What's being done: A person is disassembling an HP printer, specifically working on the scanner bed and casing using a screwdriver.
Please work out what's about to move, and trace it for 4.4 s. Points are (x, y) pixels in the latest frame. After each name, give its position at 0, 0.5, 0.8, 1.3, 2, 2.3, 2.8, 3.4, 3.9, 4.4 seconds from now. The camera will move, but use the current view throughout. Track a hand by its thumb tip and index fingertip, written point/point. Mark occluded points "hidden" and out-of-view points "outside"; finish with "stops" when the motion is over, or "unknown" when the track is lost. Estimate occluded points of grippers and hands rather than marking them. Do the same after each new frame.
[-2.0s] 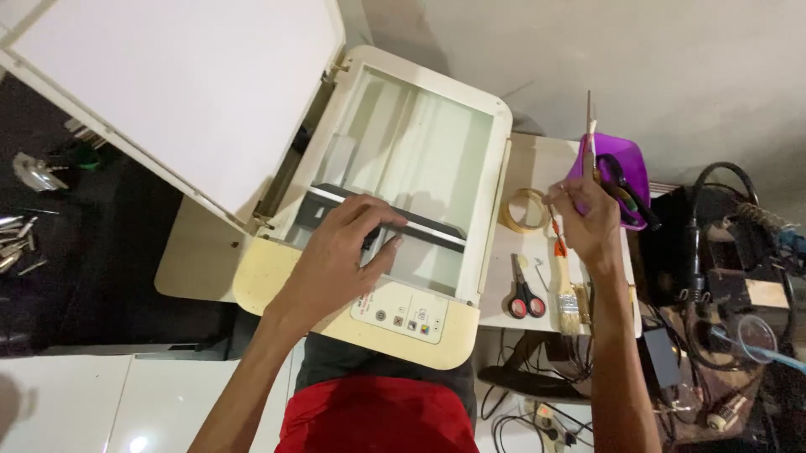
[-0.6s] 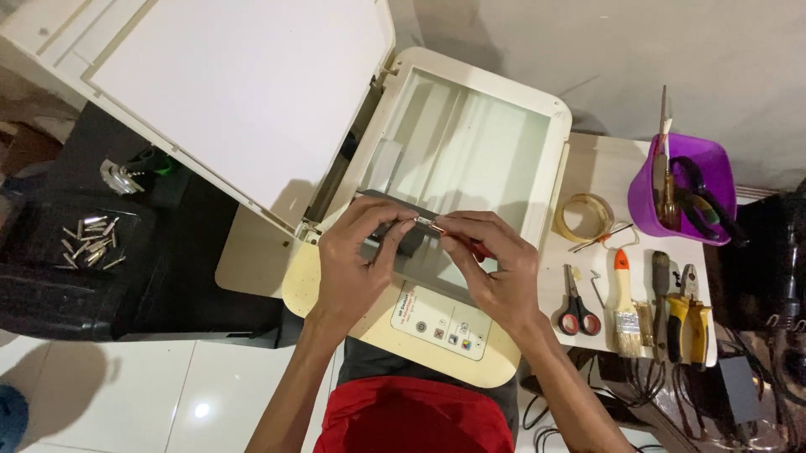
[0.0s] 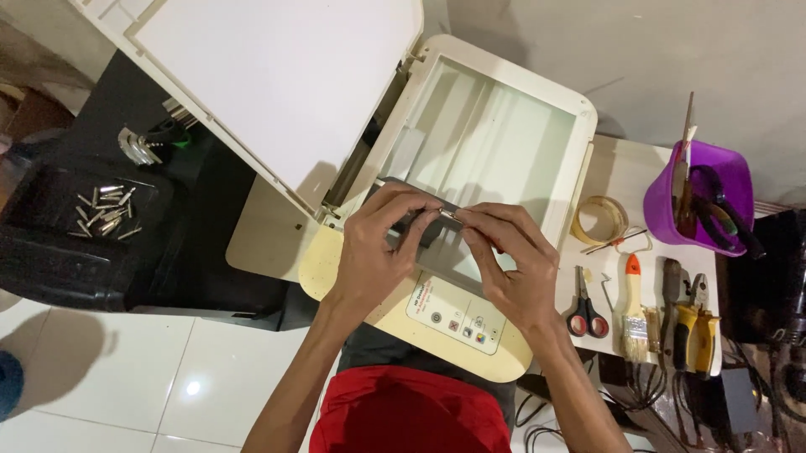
red-handled screwdriver: (476, 228) (489, 236) (471, 208) (331, 202) (327, 199) (325, 201) (320, 207) (324, 206) (319, 211) (320, 211)
left hand: (432, 210)/(444, 205) (435, 218)/(443, 214) (409, 231)/(415, 222) (327, 233)/(333, 224) (323, 231)/(327, 220) (322, 231)/(326, 218) (320, 233)/(326, 217) (321, 234)/(324, 221) (323, 234)/(321, 220) (328, 232)/(324, 222)
right hand: (471, 226)/(455, 212) (485, 237)/(462, 215) (444, 221)/(461, 176) (324, 219)/(304, 177) (324, 218)/(304, 182) (325, 219)/(295, 181) (346, 219)/(294, 184) (344, 223)/(301, 188) (333, 225)/(303, 191) (333, 220)/(304, 187)

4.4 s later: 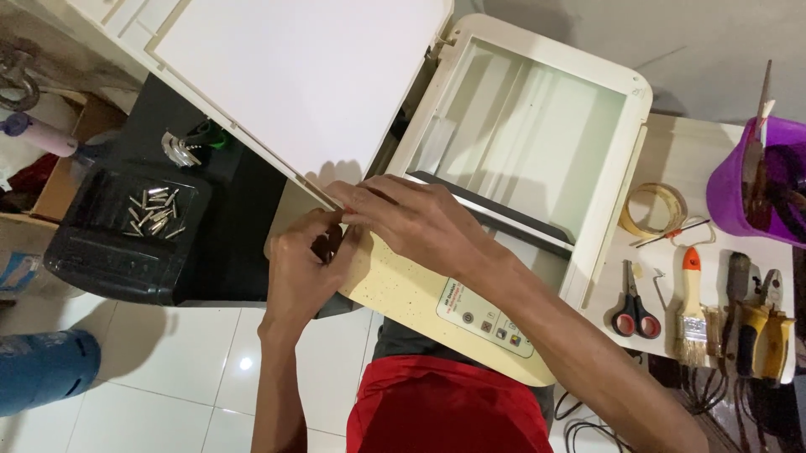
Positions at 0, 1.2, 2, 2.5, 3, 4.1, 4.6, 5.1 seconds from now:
left hand: (356, 230)/(353, 219) (344, 223)/(354, 216) (361, 220)/(353, 215) (358, 225)/(351, 210) (355, 219)/(350, 209) (350, 218)/(355, 206) (357, 223)/(351, 202) (339, 227)/(345, 210)
right hand: (361, 218)/(330, 186) (353, 217)/(324, 177) (344, 219)/(337, 192) (341, 227)/(347, 198) (333, 224)/(346, 195) (347, 214)/(336, 190) (354, 219)/(347, 194) (351, 218)/(357, 196)

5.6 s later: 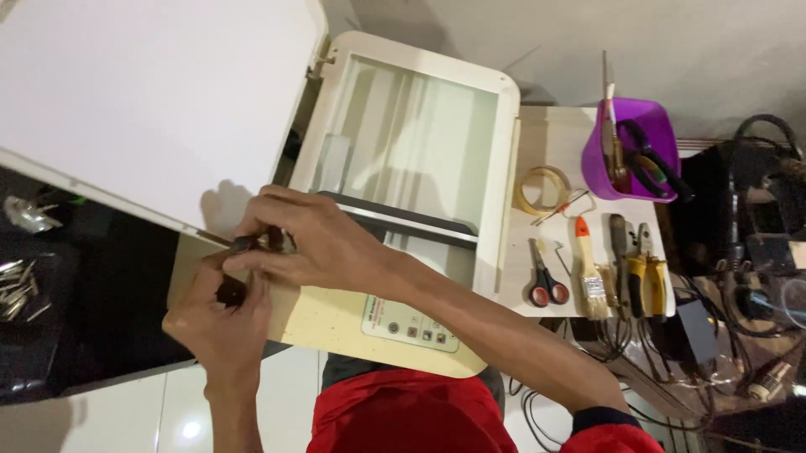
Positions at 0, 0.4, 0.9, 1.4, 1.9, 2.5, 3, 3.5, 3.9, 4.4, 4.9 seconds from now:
red-handled screwdriver: (244, 245) (245, 243) (249, 240) (249, 236) (244, 243) (249, 242) (242, 239) (247, 248) (244, 261) (236, 264) (246, 258)
left hand: (251, 255)/(238, 253) (247, 259)/(247, 249) (250, 261)/(254, 245) (251, 259)/(251, 245) (247, 262)/(247, 244) (256, 262)/(242, 242) (226, 282)/(213, 266) (235, 315)/(261, 297) (238, 295)/(256, 303) (241, 294)/(254, 297) (242, 288)/(249, 297)
right hand: (234, 273)/(254, 246) (236, 267)/(219, 237) (234, 263)/(230, 240) (235, 261)/(229, 235) (235, 264)/(223, 239) (234, 266)/(237, 235) (239, 258)/(230, 242) (263, 261)/(250, 247) (271, 258)/(241, 256) (247, 275)/(252, 268) (245, 269)/(261, 247)

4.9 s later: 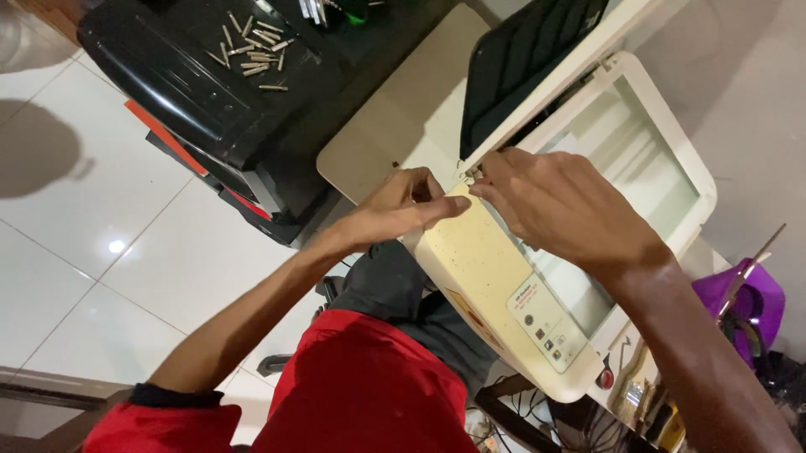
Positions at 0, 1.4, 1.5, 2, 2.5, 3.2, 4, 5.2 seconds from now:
red-handled screwdriver: (484, 181) (500, 179) (500, 181) (495, 187) (490, 181) (540, 196) (484, 338) (726, 284)
left hand: (465, 203)/(439, 209) (453, 212)/(455, 194) (459, 210)/(457, 193) (454, 202)/(451, 206) (464, 192)/(448, 202) (450, 282)/(459, 259) (475, 316)/(490, 284) (498, 288)/(447, 221)
right hand: (481, 190)/(498, 181) (480, 192)/(508, 192) (477, 191)/(505, 192) (479, 197)/(500, 199) (475, 190)/(496, 194) (525, 202)/(534, 203) (478, 327)/(496, 334) (701, 255)/(729, 249)

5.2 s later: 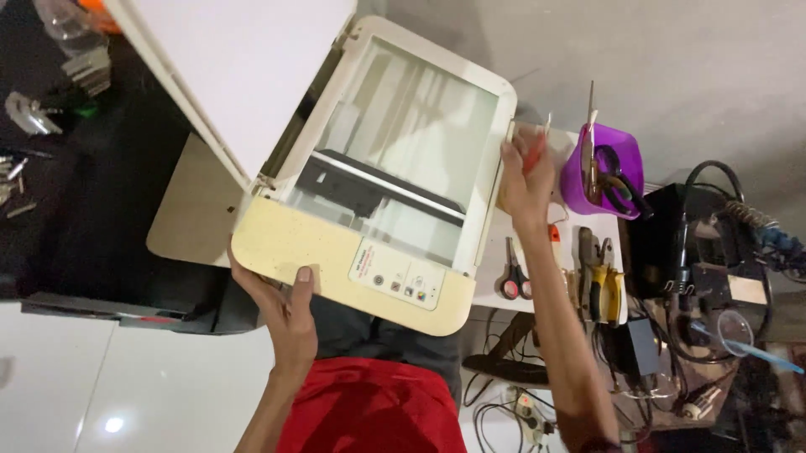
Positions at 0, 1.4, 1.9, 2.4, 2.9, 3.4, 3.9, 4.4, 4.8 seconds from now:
cream HP printer with scanner lid: (378, 182) (370, 188) (350, 194) (318, 210) (348, 203) (348, 203) (352, 200) (377, 198) (386, 202)
red-handled screwdriver: (535, 151) (559, 223) (530, 299) (573, 285) (514, 193) (507, 188) (508, 187) (508, 189) (548, 166)
left hand: (315, 266)/(233, 235) (214, 116)/(219, 101) (218, 81)/(229, 75) (245, 85)/(233, 33) (450, 158)/(459, 149) (477, 163)/(485, 145) (490, 181)/(524, 156) (510, 168)/(526, 158) (523, 177)/(522, 152)
right hand: (502, 139)/(522, 122) (535, 216)/(539, 223) (506, 289)/(526, 316) (566, 277)/(542, 273) (505, 195)/(511, 196) (501, 193)/(509, 190) (507, 195)/(508, 187) (511, 197)/(514, 192) (527, 155)/(529, 172)

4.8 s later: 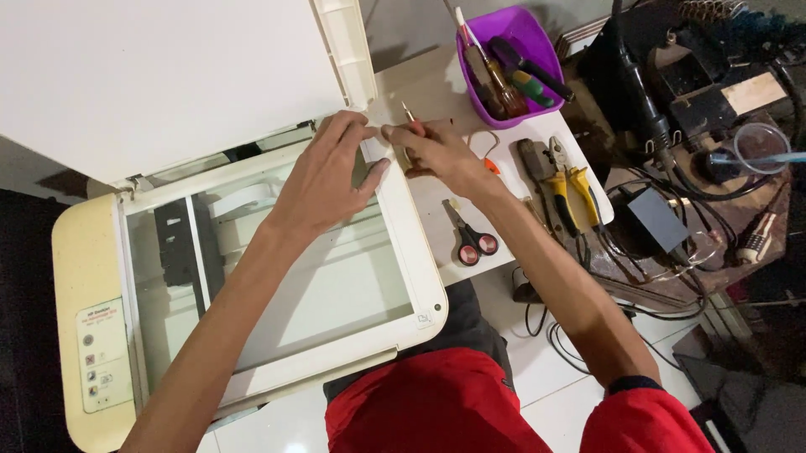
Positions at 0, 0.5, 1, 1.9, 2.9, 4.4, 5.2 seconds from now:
cream HP printer with scanner lid: (254, 279) (255, 272) (241, 280) (229, 283) (172, 314) (184, 330) (212, 289)
red-handled screwdriver: (416, 127) (407, 129) (404, 118) (386, 117) outside outside (437, 212)
left hand: (385, 164)/(372, 135) (388, 162)/(375, 142) (330, 192)/(305, 156) (293, 205)/(276, 166) (332, 193)/(279, 155) (364, 203)/(304, 151) (377, 195)/(335, 130)
right hand: (384, 131)/(402, 144) (385, 131)/(389, 139) (365, 128)/(385, 125) (339, 129)/(360, 135) outside outside/(381, 0) (391, 226)/(426, 196)

